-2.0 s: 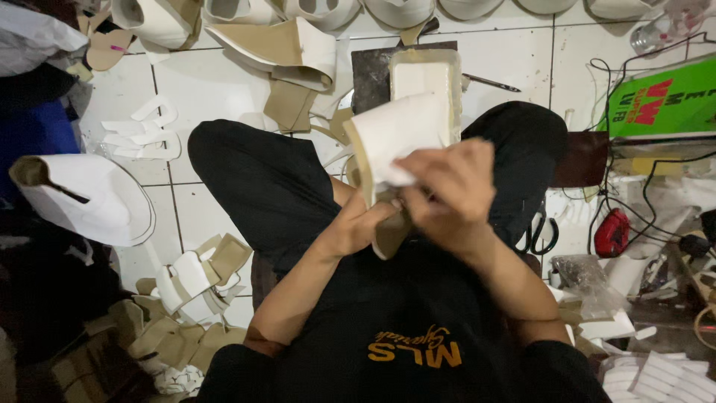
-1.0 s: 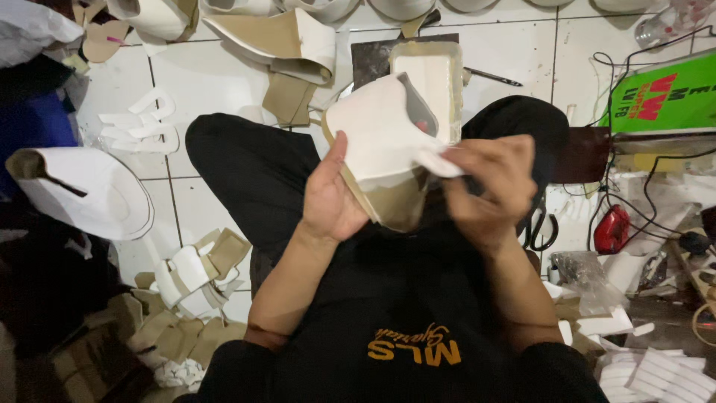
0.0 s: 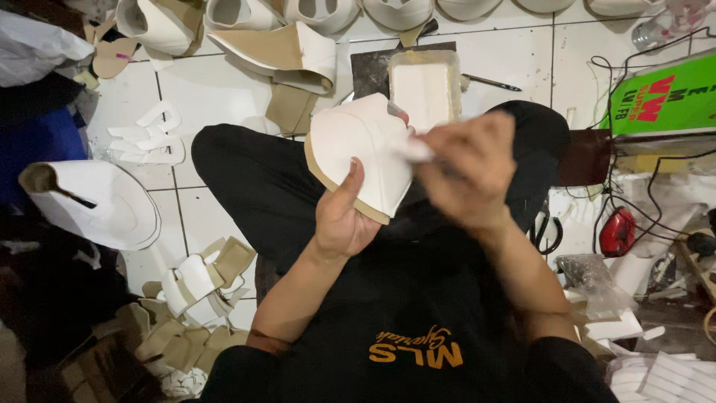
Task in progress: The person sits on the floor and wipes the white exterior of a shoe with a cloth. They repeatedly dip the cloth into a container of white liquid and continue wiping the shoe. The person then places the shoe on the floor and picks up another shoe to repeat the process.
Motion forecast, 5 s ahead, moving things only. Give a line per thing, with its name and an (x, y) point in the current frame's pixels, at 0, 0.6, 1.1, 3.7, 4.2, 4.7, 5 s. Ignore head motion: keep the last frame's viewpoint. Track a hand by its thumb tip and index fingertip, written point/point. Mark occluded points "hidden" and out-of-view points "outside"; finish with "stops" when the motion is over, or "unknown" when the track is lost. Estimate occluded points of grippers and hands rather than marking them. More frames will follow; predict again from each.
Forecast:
white and tan shoe upper: (360, 154) (364, 167) (384, 173) hidden hidden hidden hidden
small white cloth: (414, 150) (433, 157) (446, 140) hidden hidden hidden (528, 40)
left hand: (356, 161)/(379, 130) (363, 181)/(374, 149) (316, 148)/(359, 125) (279, 86)/(298, 96) (280, 98)/(296, 107) (280, 102)/(288, 109) (284, 88)/(258, 77)
right hand: (411, 150)/(417, 150) (416, 157)/(426, 151) (446, 141)/(452, 137) unknown

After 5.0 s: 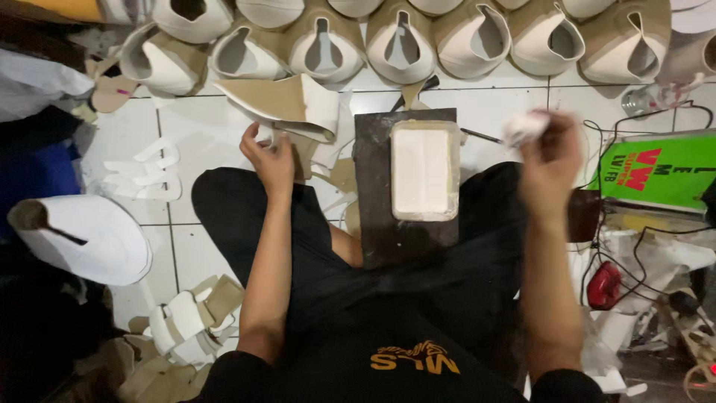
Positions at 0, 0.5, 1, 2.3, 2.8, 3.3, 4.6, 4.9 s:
white and tan shoe upper: (285, 104) (280, 100) (280, 157) (289, 184) (271, 200) (320, 185) (352, 180) (351, 185)
small white cloth: (524, 129) (456, 221) (455, 238) (434, 159) (421, 165) (425, 186) (390, 253) (411, 218)
left hand: (282, 137)/(257, 127) (268, 91)/(273, 97) (258, 172)/(277, 159) (290, 222)/(285, 189) (276, 240)/(279, 191) (330, 204)/(331, 180) (367, 209)/(374, 190) (375, 223)/(378, 198)
right hand: (528, 130)/(545, 120) (458, 224)/(491, 206) (470, 239)/(471, 225) (439, 170)/(438, 158) (425, 173)/(431, 167) (431, 196)/(431, 187) (398, 263)/(393, 255) (419, 229)/(417, 222)

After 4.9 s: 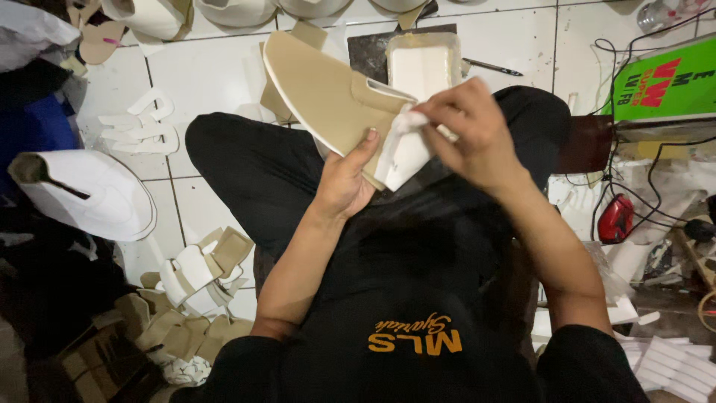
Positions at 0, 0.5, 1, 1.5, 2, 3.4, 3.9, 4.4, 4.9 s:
white and tan shoe upper: (349, 112) (348, 118) (349, 123) (350, 128) (341, 116) (377, 122) (368, 127) (362, 121) (374, 128)
small white cloth: (412, 120) (387, 173) (398, 161) (411, 129) (418, 76) (396, 155) (424, 145) (433, 163) (409, 167)
left hand: (375, 138)/(377, 114) (363, 130)/(367, 111) (353, 128)/(358, 108) (368, 150)/(367, 125) (341, 170)/(346, 129) (372, 169)/(378, 153) (367, 151)/(363, 124) (367, 169)/(357, 134) (379, 182)/(379, 136)
right hand: (421, 131)/(418, 122) (403, 172)/(397, 166) (410, 156)/(412, 154) (427, 129)/(422, 121) (423, 84)/(429, 76) (416, 154)/(392, 151) (437, 159)/(423, 150) (448, 160)/(433, 163) (425, 163)/(407, 157)

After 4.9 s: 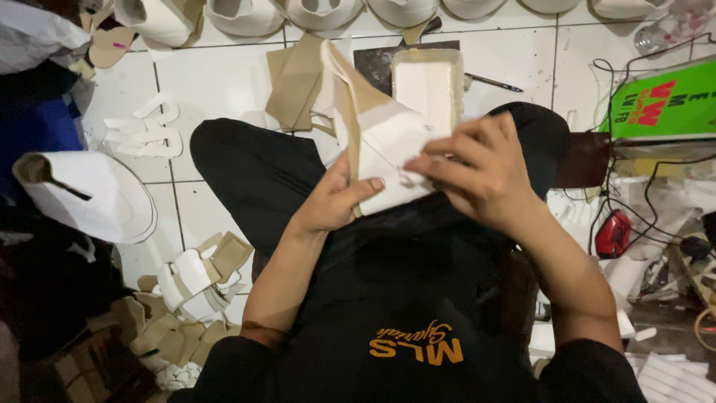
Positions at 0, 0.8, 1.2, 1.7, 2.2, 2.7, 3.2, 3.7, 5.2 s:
white and tan shoe upper: (377, 137) (368, 149) (359, 148) (361, 146) (345, 139) (330, 118) (370, 124) (383, 137) (389, 150)
small white cloth: (412, 176) (414, 158) (418, 158) (409, 157) (455, 90) (429, 91) (471, 94) (404, 161) (454, 132)
left hand: (381, 190)/(382, 145) (395, 187)/(388, 145) (367, 167)/(362, 128) (368, 158)/(366, 126) (344, 165)/(334, 115) (334, 165)/(323, 120) (345, 128)/(379, 108) (368, 144)/(410, 127) (342, 148)/(383, 119)
right hand: (428, 173)/(410, 166) (417, 156)/(422, 150) (414, 159)/(428, 154) (411, 149)/(425, 148) (458, 103)/(462, 86) (431, 100)/(437, 93) (469, 112)/(479, 98) (419, 152)/(417, 149) (448, 147)/(456, 151)

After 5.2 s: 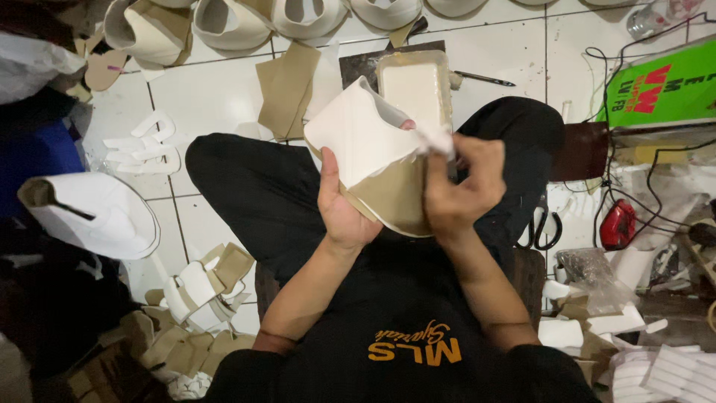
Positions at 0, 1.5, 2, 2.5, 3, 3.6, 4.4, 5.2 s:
white and tan shoe upper: (375, 159) (392, 167) (407, 184) (408, 188) (418, 208) (403, 194) (392, 184) (391, 195)
small white cloth: (435, 139) (444, 147) (460, 162) (423, 216) (420, 236) (439, 208) (413, 215) (414, 234)
left hand: (327, 160)/(368, 128) (341, 164)/(381, 139) (353, 166)/(397, 149) (381, 179)/(435, 173) (396, 189)/(456, 209) (365, 183)/(414, 168) (358, 176)/(407, 165) (357, 189)/(409, 175)
right hand: (431, 154)/(439, 158) (440, 163)/(447, 171) (459, 173)/(466, 171) (440, 214)/(427, 211) (434, 243)/(418, 234) (442, 213)/(429, 211) (433, 212)/(418, 211) (427, 231)/(413, 228)

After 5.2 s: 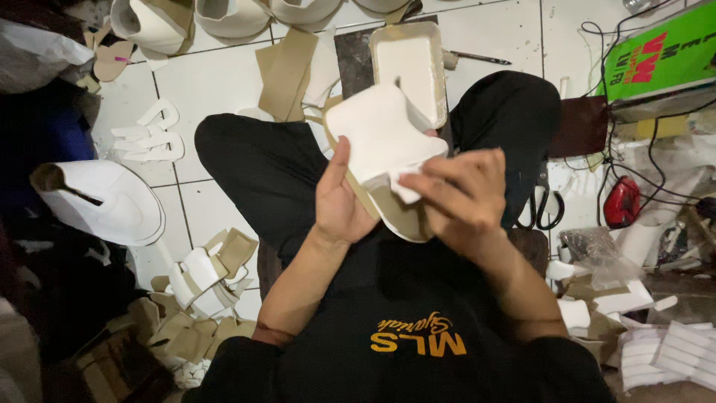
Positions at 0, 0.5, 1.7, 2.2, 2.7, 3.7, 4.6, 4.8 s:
white and tan shoe upper: (384, 154) (389, 164) (376, 146) (377, 134) (366, 140) (372, 141) (371, 130) (370, 139)
small white cloth: (405, 186) (463, 160) (447, 126) (364, 185) (404, 153) (390, 172) (380, 181) (398, 150)
left hand: (350, 149)/(401, 134) (344, 145)/(393, 130) (330, 134)/(372, 112) (343, 140)/(384, 119) (336, 146)/(376, 120) (331, 146)/(370, 123) (345, 146)/(386, 125) (351, 152)/(386, 128)
right hand: (418, 183)/(403, 179) (474, 167)/(453, 164) (457, 139)/(439, 136) (383, 173)/(374, 180) (406, 152)/(392, 150) (404, 174)/(387, 169) (383, 175)/(374, 176) (400, 154)/(387, 150)

